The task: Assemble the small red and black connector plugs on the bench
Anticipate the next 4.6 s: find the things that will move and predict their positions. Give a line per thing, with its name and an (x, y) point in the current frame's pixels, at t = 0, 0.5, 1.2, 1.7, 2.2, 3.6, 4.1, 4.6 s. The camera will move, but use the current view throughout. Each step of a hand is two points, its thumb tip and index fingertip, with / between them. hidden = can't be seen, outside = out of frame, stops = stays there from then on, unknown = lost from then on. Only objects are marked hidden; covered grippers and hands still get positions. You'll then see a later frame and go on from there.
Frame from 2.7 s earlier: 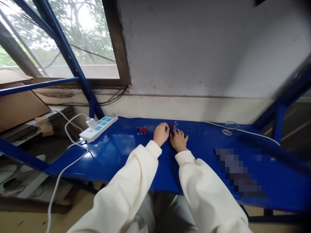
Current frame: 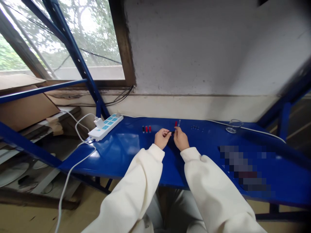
black connector plug: (172, 133) (172, 131) (158, 127) (155, 128) stops
red connector plug: (176, 124) (176, 124) (176, 124) (176, 124) (176, 124) (174, 125) (170, 132) (169, 131)
left hand: (171, 133)/(170, 133) (172, 132)/(172, 130) (158, 126)/(158, 127) (153, 126)/(156, 127) (151, 127)/(154, 128) (169, 133)/(170, 130) (169, 135)/(172, 130) (166, 132)/(165, 131)

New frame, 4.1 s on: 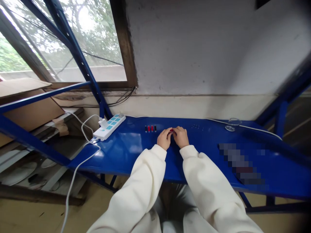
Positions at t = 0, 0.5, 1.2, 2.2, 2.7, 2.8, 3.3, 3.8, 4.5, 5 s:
red connector plug: (172, 131) (170, 130) (167, 131) (169, 133) (171, 126) (169, 127) (160, 129) stops
right hand: (174, 132)/(171, 130) (174, 131)/(173, 129) (174, 132)/(172, 129) (170, 134)/(168, 130) (170, 129)/(171, 130) (168, 130)/(169, 131) (160, 131)/(160, 131) (168, 131)/(169, 129) (178, 131)/(177, 133) (178, 132)/(177, 133)

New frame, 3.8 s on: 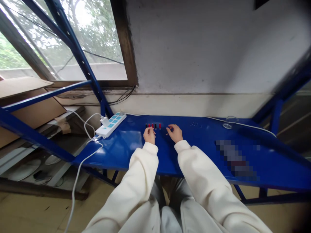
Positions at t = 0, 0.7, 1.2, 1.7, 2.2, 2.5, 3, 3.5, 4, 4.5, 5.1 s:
red connector plug: (160, 126) (160, 126) (160, 126) (160, 126) (160, 126) (160, 127) (165, 125) (168, 129) (167, 129) (166, 129) (164, 131)
left hand: (152, 127)/(154, 130) (152, 127)/(154, 133) (152, 127)/(154, 132) (152, 128)/(154, 132) (152, 127)/(154, 132) (152, 127)/(155, 132) (167, 126)/(162, 121) (166, 127)/(166, 129) (165, 127)/(165, 129) (164, 126)/(163, 129) (164, 126)/(164, 131)
right hand: (168, 128)/(168, 127) (177, 129)/(176, 130) (177, 129)/(176, 130) (177, 129)/(176, 130) (165, 130)/(165, 128) (160, 130)/(161, 128) (166, 127)/(166, 127) (172, 129)/(170, 126) (170, 128)/(169, 128) (175, 125)/(173, 127) (166, 131)/(166, 133)

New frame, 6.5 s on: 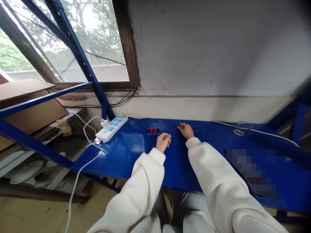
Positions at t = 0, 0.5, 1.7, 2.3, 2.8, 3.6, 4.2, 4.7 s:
black connector plug: (158, 131) (158, 131) hidden (166, 133) (172, 133) (169, 134) (169, 134) (166, 133)
left hand: (171, 135)/(170, 138) (171, 135)/(170, 138) (163, 133)/(157, 125) (164, 131)/(165, 130) (170, 132)/(170, 132) (166, 130)/(166, 139) (166, 130)/(167, 137) (162, 129)/(164, 135)
right hand: (179, 127)/(179, 128) (181, 128)/(180, 127) (173, 136)/(170, 135) (174, 134)/(172, 135) (176, 131)/(176, 139) (174, 133)/(175, 140) (176, 131)/(174, 134) (181, 129)/(179, 137)

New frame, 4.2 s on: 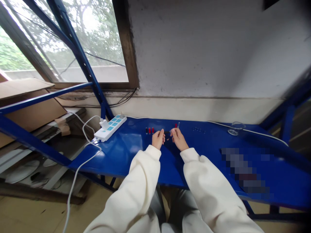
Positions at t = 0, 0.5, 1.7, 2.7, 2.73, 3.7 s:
black connector plug: (167, 133) (164, 132) (166, 137) (175, 127) stops
left hand: (164, 129)/(164, 136) (160, 128)/(162, 134) (164, 131)/(166, 133) (169, 135)/(170, 137) (169, 135)/(170, 137) (158, 133)/(153, 125)
right hand: (173, 131)/(171, 133) (178, 128)/(176, 136) (166, 139)/(168, 140) (176, 130)/(177, 130) (176, 130)/(176, 130) (178, 132)/(181, 131)

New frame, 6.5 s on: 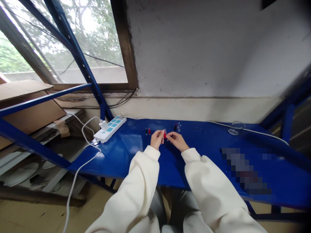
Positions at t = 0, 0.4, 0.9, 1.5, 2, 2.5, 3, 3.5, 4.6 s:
red connector plug: (165, 136) (166, 137) (175, 133) (176, 129) stops
red connector plug: (149, 131) (149, 131) (149, 131) (149, 131) (149, 131) (149, 131) (149, 131) (166, 135) (169, 135)
left hand: (164, 131)/(164, 134) (165, 132)/(165, 136) (165, 134)/(165, 134) (168, 135)/(168, 136) (168, 136)/(169, 137) (157, 133)/(148, 126) (156, 133)/(148, 127) (163, 129)/(163, 135) (168, 133)/(168, 135)
right hand: (167, 136)/(167, 137) (166, 138)/(168, 139) (173, 135)/(174, 135) (176, 131)/(177, 132) (179, 133)/(181, 134) (178, 134)/(181, 134) (178, 133)/(180, 137) (172, 132)/(172, 137) (172, 132)/(173, 138)

